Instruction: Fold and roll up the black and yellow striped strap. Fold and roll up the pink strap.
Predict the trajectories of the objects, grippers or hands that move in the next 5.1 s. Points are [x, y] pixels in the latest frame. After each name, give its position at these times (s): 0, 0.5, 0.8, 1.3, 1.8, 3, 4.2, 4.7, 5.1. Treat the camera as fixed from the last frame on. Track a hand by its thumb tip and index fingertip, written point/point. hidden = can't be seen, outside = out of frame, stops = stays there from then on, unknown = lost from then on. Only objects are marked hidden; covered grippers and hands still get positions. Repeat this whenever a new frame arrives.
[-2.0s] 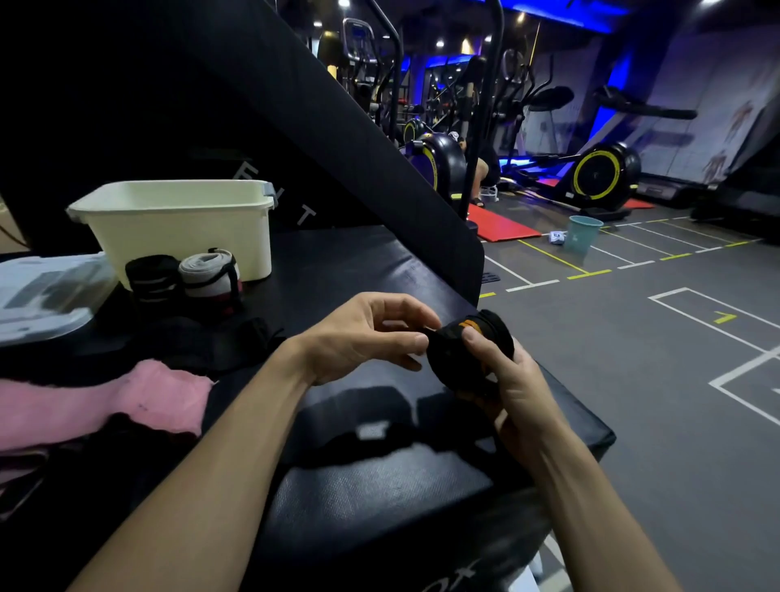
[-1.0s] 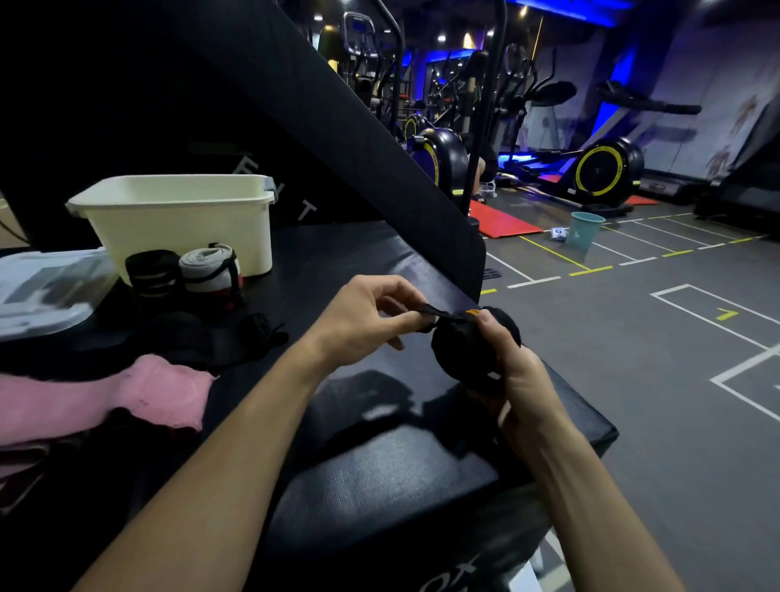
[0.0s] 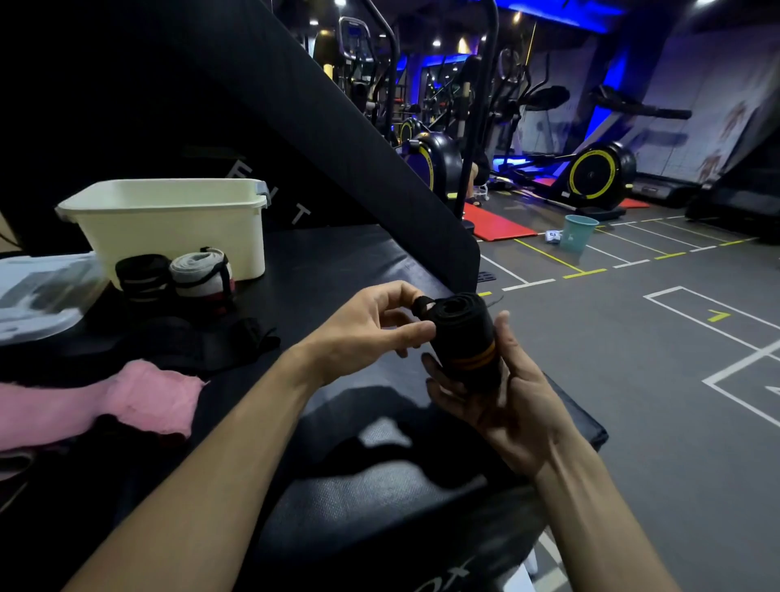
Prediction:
black and yellow striped strap: [464, 338] [455, 357] [458, 344] [462, 336] [440, 350] [448, 338] [66, 275] [95, 302] [95, 302]
left hand: [435, 331]/[430, 316] [440, 322]/[429, 324] [428, 316]/[425, 324] [437, 326]/[427, 323] [428, 324]/[422, 327] [426, 306]/[439, 290] [92, 287]/[36, 258] [36, 333]/[26, 318] outside/[12, 394]
right hand: [495, 314]/[439, 326] [469, 352]/[446, 325] [446, 337]/[461, 319] [447, 315]/[473, 314] [449, 313]/[448, 330] [421, 338]/[444, 307] [275, 368]/[281, 316] [262, 402]/[258, 370] [251, 457]/[243, 421]

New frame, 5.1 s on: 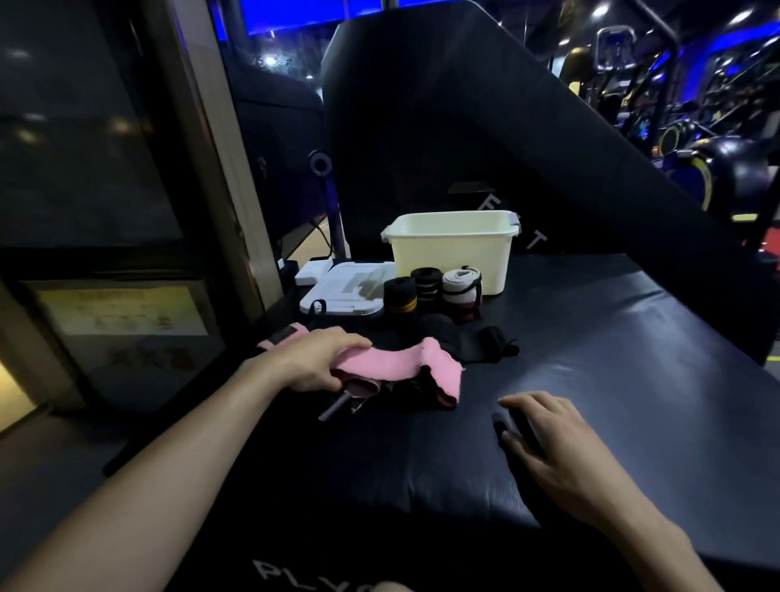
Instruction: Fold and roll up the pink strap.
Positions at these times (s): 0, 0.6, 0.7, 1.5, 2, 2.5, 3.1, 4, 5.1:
pink strap: [390, 364] [524, 319] [546, 331] [599, 417] [597, 359] [598, 377] [571, 428] [592, 397] [599, 431]
pink strap: [283, 337] [283, 337] [283, 337] [283, 337] [283, 337] [283, 337] [283, 337] [283, 337] [308, 359]
left hand: [334, 386]/[365, 344] [498, 269]/[503, 303] [503, 270]/[506, 318] [523, 355]/[531, 376] [473, 315]/[469, 314] [552, 334]/[533, 297] [561, 346]/[553, 332] [590, 421]/[603, 407] [344, 375]/[350, 369]
right hand: [502, 432]/[496, 403] [568, 400]/[591, 350] [604, 384]/[601, 364] [663, 420]/[647, 418] [766, 409]/[756, 401] [646, 382]/[618, 389] [554, 383]/[555, 343] [603, 339]/[618, 309] [409, 404]/[399, 359]

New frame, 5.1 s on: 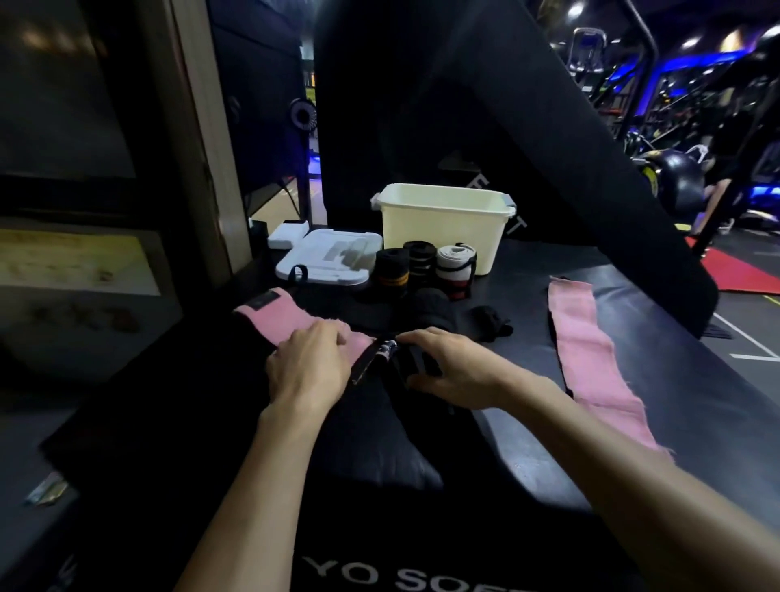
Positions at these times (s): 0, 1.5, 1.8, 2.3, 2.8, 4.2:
pink strap: [299, 327] [569, 298] [598, 307] [628, 316] [593, 344] [604, 330]
left hand: [342, 347]/[347, 341] [565, 464]/[548, 403] [481, 366]/[476, 363] [603, 364]/[629, 354] [603, 390]/[616, 385] [629, 381]/[647, 365]
right hand: [411, 380]/[399, 333] [644, 205]/[637, 176] [716, 239]/[728, 194] [655, 288]/[636, 247] [596, 299]/[585, 288] [603, 341]/[611, 338]

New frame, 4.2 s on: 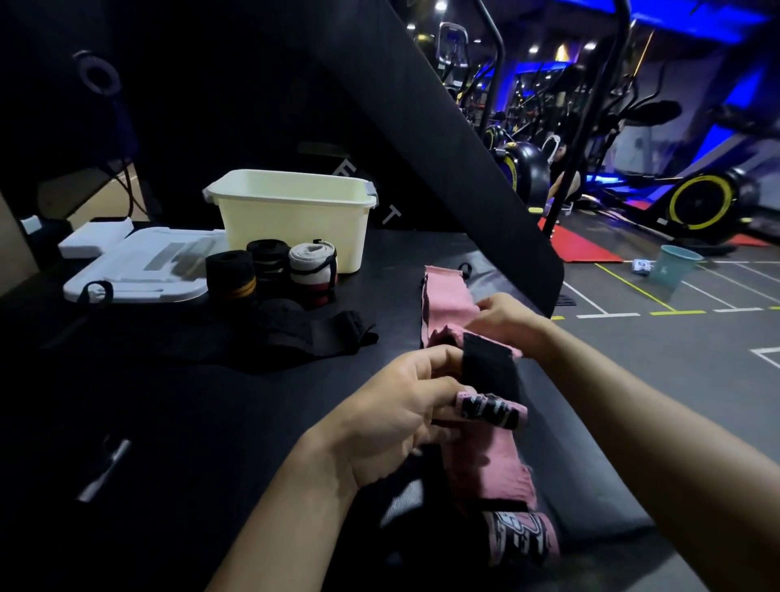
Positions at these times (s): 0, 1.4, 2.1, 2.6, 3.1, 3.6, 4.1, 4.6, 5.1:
pink strap: [490, 466] [490, 466] [490, 466] outside [579, 565] [571, 557] outside outside [475, 461]
pink strap: [461, 330] [467, 363] [488, 389] [500, 400] [511, 387] [505, 361] [514, 395] [521, 413] [486, 391]
left hand: [478, 397]/[496, 373] [482, 456]/[491, 452] [486, 443]/[505, 459] [532, 562]/[525, 537] [542, 490]/[549, 476] [530, 461]/[565, 398] [555, 482]/[552, 460] [546, 490]/[548, 472] [448, 302]/[438, 317]
right hand: [467, 335]/[473, 332] [469, 322]/[482, 325] [529, 466]/[526, 462] [536, 462]/[538, 456] [545, 459]/[523, 438] [565, 435]/[540, 415] [563, 472]/[573, 428] [589, 486]/[575, 492] [549, 472]/[538, 483]

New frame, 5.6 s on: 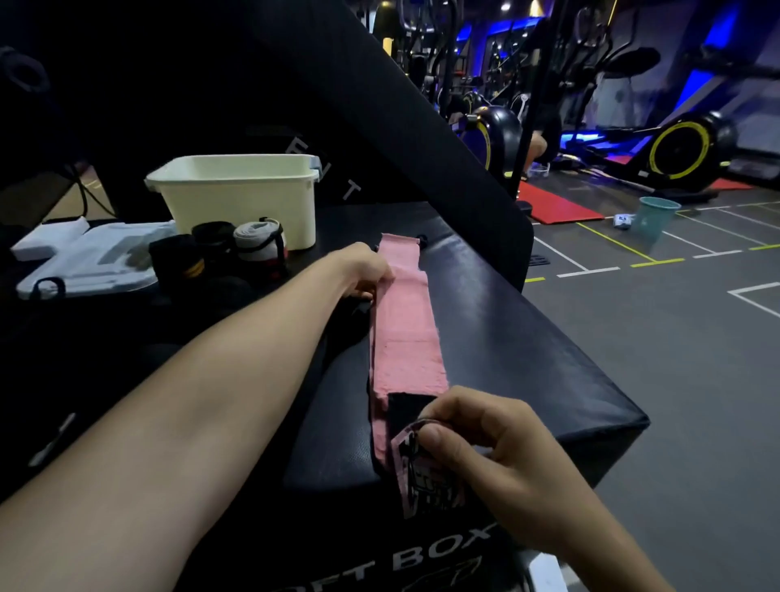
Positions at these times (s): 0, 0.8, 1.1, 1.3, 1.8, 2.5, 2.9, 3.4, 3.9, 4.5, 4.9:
pink strap: [379, 397] [373, 403] [377, 402] [380, 351] [383, 337] [374, 344] [372, 343] [369, 343] stops
pink strap: [407, 345] [403, 361] [405, 358] [398, 310] [401, 307] [391, 318] [391, 319] [386, 320] [385, 316] stops
left hand: [387, 281]/[386, 281] [395, 293]/[361, 291] [381, 288]/[376, 290] [367, 234]/[368, 240] [389, 279]/[389, 259] [411, 426]/[410, 418] [410, 439]/[416, 433] [412, 439]/[411, 433] [417, 444]/[410, 433] [413, 406]/[405, 410] [416, 414]/[399, 406]
right hand: [423, 429]/[421, 440] [417, 456]/[415, 468] [425, 445]/[424, 455] [440, 388]/[434, 393] [427, 400]/[419, 393] [426, 432]/[422, 416] [431, 446]/[441, 442] [420, 433]/[433, 437] [413, 425]/[434, 426] [419, 425]/[414, 415] [412, 404]/[419, 402]

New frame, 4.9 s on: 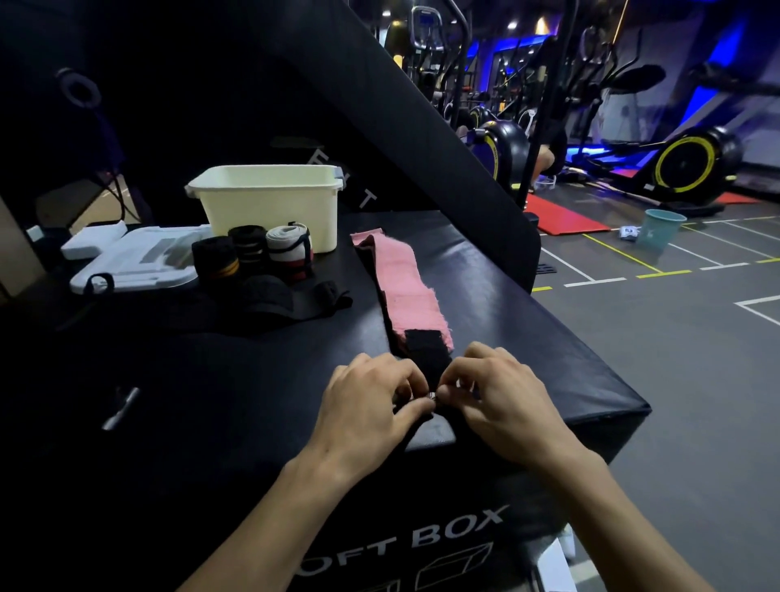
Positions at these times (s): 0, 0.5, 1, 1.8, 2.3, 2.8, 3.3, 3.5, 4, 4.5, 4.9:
pink strap: [396, 326] [396, 326] [399, 333] [396, 329] [402, 323] [400, 301] [408, 367] [408, 367] [410, 365] [413, 367] [413, 370]
pink strap: [411, 305] [411, 305] [411, 309] [409, 306] [424, 321] [426, 307] [427, 336] [427, 333] [427, 334] [434, 334] [431, 341]
left hand: [439, 393]/[423, 387] [433, 377]/[421, 381] [433, 390]/[432, 385] [428, 378]/[427, 382] [431, 364]/[438, 352] [442, 338]/[435, 326] [450, 335]/[455, 338] [453, 333]/[454, 333] [456, 344]/[466, 345] [461, 345]/[458, 342] [464, 345]/[461, 342]
right hand: [434, 386]/[439, 385] [435, 401]/[444, 391] [439, 397]/[447, 395] [435, 396]/[433, 385] [451, 422]/[451, 420] [450, 415]/[450, 417] [447, 400]/[447, 411] [442, 401]/[443, 405] [439, 404]/[445, 413] [439, 423]/[439, 405] [442, 400]/[442, 403]

